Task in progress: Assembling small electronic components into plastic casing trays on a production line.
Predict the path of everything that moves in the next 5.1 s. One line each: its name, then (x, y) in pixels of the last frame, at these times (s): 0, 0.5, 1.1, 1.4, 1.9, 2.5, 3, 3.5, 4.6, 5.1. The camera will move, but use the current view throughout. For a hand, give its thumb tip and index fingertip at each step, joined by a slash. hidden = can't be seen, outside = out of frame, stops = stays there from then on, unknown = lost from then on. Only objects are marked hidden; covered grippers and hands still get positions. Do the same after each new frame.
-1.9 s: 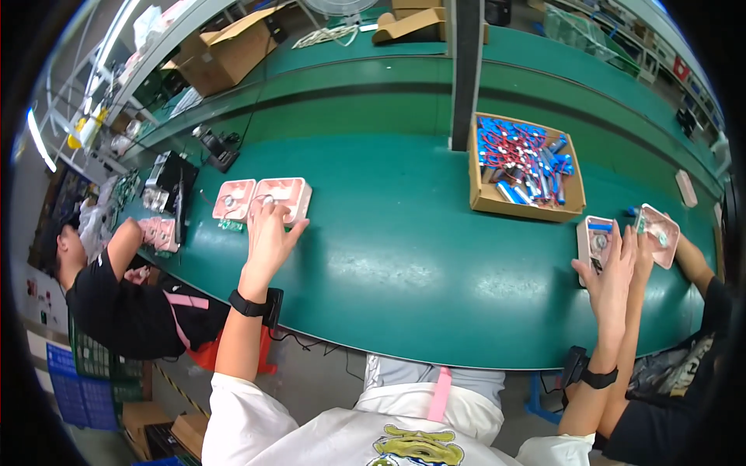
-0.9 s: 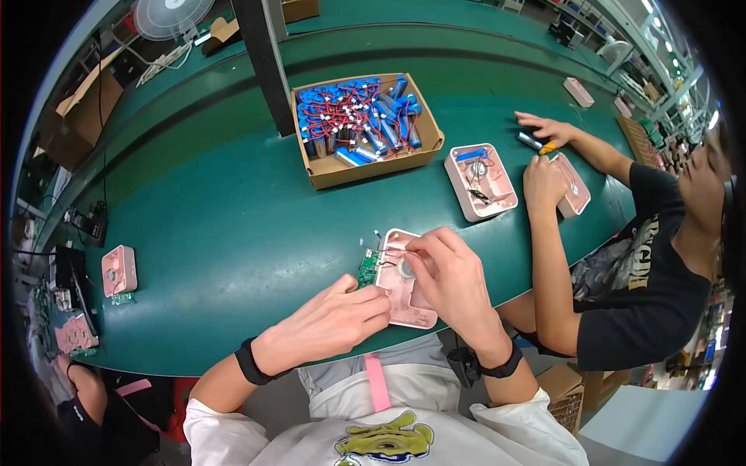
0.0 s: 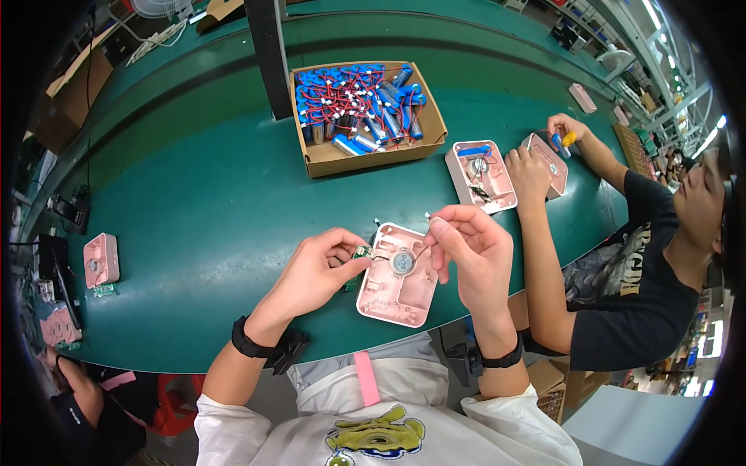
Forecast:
left hand: (367, 264)/(364, 250) (368, 265)/(366, 252) (370, 265)/(367, 253) (371, 264)/(368, 252) (372, 268)/(371, 254) (371, 270)/(370, 255) (373, 272)/(371, 259) (372, 275)/(372, 264) (364, 264)/(358, 254) (369, 264)/(362, 254)
right hand: (436, 224)/(432, 218) (426, 249)/(423, 243) (415, 254)/(414, 248) (401, 257)/(403, 251) (389, 260)/(392, 254) (387, 262)/(390, 256) (388, 261)/(390, 258) (394, 262)/(393, 260) (429, 175)/(427, 162) (429, 113)/(422, 107)

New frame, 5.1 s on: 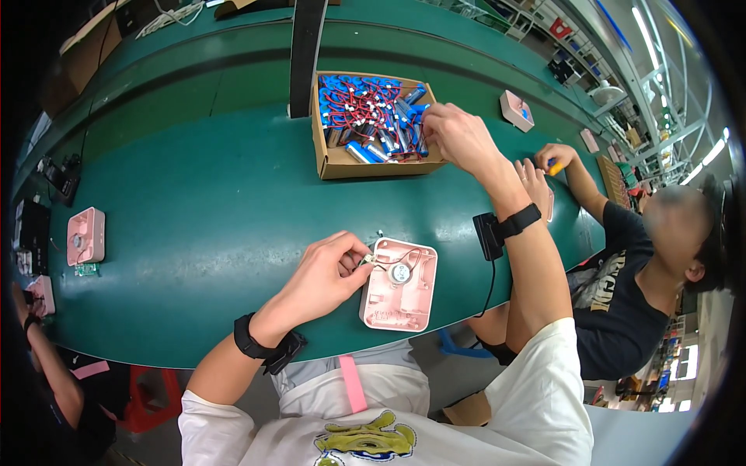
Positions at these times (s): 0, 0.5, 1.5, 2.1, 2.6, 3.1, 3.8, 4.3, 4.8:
pink casing tray with speaker and circuit board: (399, 284) (400, 286) (399, 285) (399, 286) (394, 283) (392, 284) (390, 284) (399, 284) (411, 264)
blue battery with wire lead: (420, 126) (438, 134) (443, 229) (413, 248) (406, 261) (399, 264) (400, 256) (401, 250) (409, 244)
left hand: (371, 268)/(364, 259) (370, 269)/(364, 259) (365, 271)/(360, 260) (364, 275)/(365, 263) (369, 271)/(365, 262) (368, 274)/(363, 266) (365, 273)/(368, 261) (381, 283)/(374, 285) (388, 296)/(391, 294)
right hand: (435, 133)/(430, 127) (450, 90)/(445, 86) (465, 178)/(459, 171) (435, 221)/(433, 216) (394, 264)/(398, 261) (387, 273)/(390, 270) (387, 275)/(392, 254) (368, 334)/(424, 265) (394, 300)/(442, 241)

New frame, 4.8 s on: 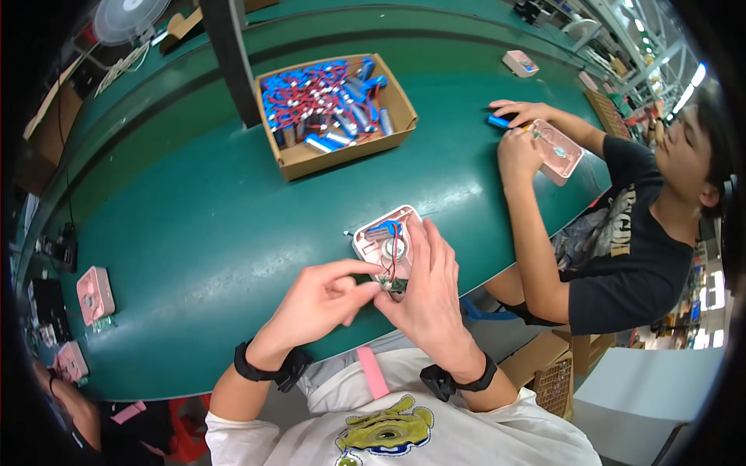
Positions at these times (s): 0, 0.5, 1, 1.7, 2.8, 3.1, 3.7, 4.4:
pink casing tray with speaker and circuit board: (392, 250) (468, 160) (454, 162) stops
pink casing tray with speaker and circuit board: (96, 295) (96, 295) (93, 298) (379, 272) (381, 274) (377, 274) stops
blue battery with wire lead: (382, 231) (464, 134) (444, 132) stops
left hand: (374, 288)/(379, 286) (255, 231)/(249, 223) (106, 301)/(102, 301) (348, 337)/(354, 327) (340, 268)/(334, 259) (344, 265)/(335, 257) (351, 264)/(348, 249) (352, 267)/(350, 252)
right hand: (388, 288)/(422, 218) (460, 172)/(474, 130) (439, 206)/(449, 163) (385, 243)/(384, 223) (380, 245)/(382, 242) (391, 235)/(395, 231) (376, 253)/(378, 248) (372, 255)/(370, 257)

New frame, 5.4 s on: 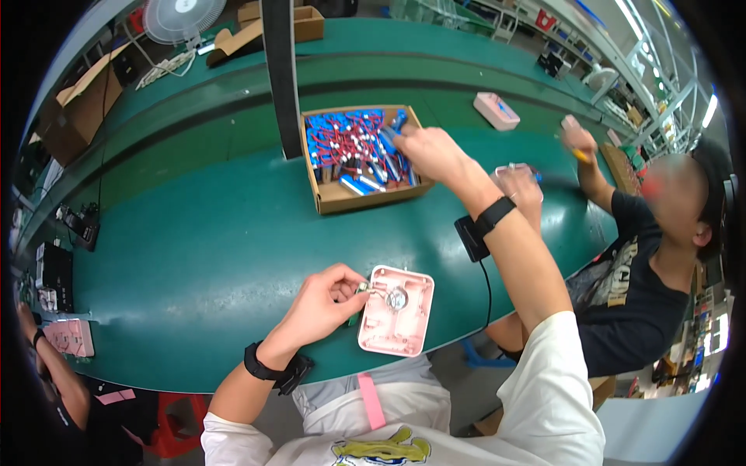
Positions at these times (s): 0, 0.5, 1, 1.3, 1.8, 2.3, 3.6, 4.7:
blue battery with wire lead: hidden (406, 145) (406, 141) (414, 160) (422, 256) (391, 264) (385, 280) hidden
right hand: (409, 149)/(403, 146) (424, 171)/(424, 171) (433, 164)/(433, 162) (421, 147)/(420, 146) (428, 205)/(426, 198) (419, 250)/(418, 245) (394, 290)/(397, 282) (386, 296)/(387, 296)

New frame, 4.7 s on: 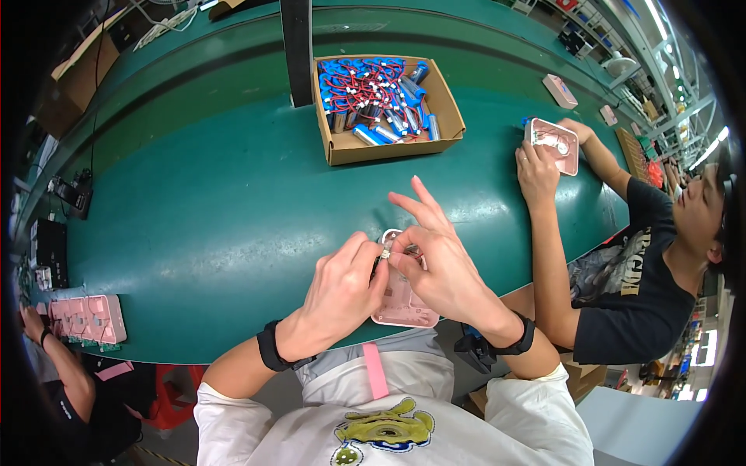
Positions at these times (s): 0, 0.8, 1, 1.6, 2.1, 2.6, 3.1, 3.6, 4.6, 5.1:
pink casing tray with speaker and circuit board: (407, 278) (410, 280) (407, 281) (384, 277) (383, 260) (465, 205) (499, 142) (486, 150) stops
pink casing tray with speaker and circuit board: (105, 318) (105, 318) (105, 318) (105, 318) (105, 318) (105, 318) (105, 318) (157, 243) (311, 227) (306, 229)
pink casing tray with speaker and circuit board: (71, 317) (71, 317) (71, 317) (71, 317) (71, 317) (71, 317) (71, 317) (122, 259) (227, 196) (231, 197)
pink casing tray with speaker and circuit board: hidden hidden hidden hidden hidden hidden (69, 337) (69, 337) (69, 337) (176, 222)
pink casing tray with speaker and circuit board: hidden hidden hidden hidden hidden hidden (55, 348) (55, 348) (55, 348) (122, 242)
blue battery with wire lead: hidden (411, 235) (407, 238) (383, 250) (384, 256) (461, 188) (496, 135) (484, 142) stops
left hand: (381, 262)/(379, 258) (387, 263)/(377, 266) (384, 262)/(370, 267) (359, 299)/(359, 290) (346, 301)/(361, 280) (329, 240)/(343, 233) (195, 293)/(190, 283) (129, 260)/(124, 258) (278, 219)/(276, 215) (147, 230)/(142, 232)
right hand: (402, 258)/(403, 259) (430, 297)/(447, 240) (431, 249)/(426, 205) (385, 262)/(400, 243) (366, 304)/(396, 248) (455, 230)/(479, 176) (495, 149)/(507, 115) (474, 196)/(481, 159) (393, 272)/(389, 248) (393, 273)/(390, 253)

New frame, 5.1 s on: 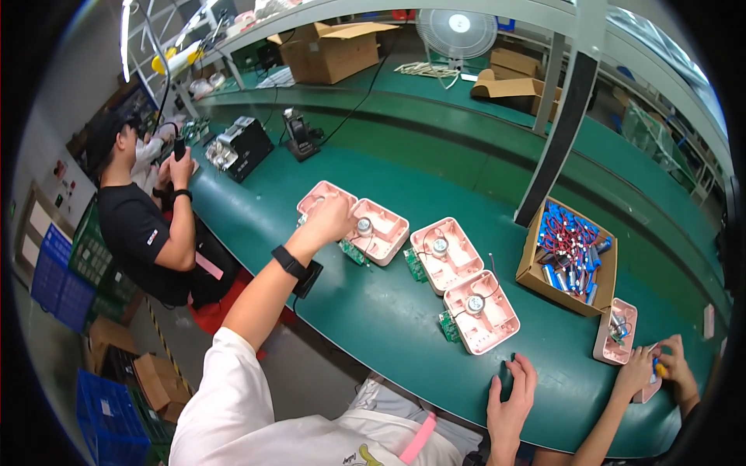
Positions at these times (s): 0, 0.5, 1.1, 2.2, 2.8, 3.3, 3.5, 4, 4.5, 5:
pink casing tray with speaker and circuit board: (480, 312) (480, 312) (480, 312) (538, 363) (536, 371) stops
pink casing tray with speaker and circuit board: (446, 254) (446, 254) (446, 254) (493, 300) (477, 284) stops
pink casing tray with speaker and circuit board: (377, 231) (362, 266) (379, 307) (389, 307) stops
pink casing tray with speaker and circuit board: (325, 205) (327, 214) (368, 239) (375, 246) stops
left hand: (350, 215)/(345, 213) (343, 239)/(337, 238) (367, 273)/(364, 268) (481, 341)/(491, 326) (478, 336)/(487, 324) (510, 365)/(506, 350) (517, 360)/(510, 348) (514, 359)/(514, 348) (513, 366)/(516, 355) (515, 368)/(517, 357)
right hand: (499, 381)/(509, 366) (495, 379)/(504, 366) (485, 366)/(522, 334) (505, 393)/(547, 380) (505, 398)/(557, 383) (575, 332)/(576, 323) (576, 350)/(574, 342) (538, 363)/(543, 359) (529, 365)/(534, 361) (529, 366)/(533, 365)

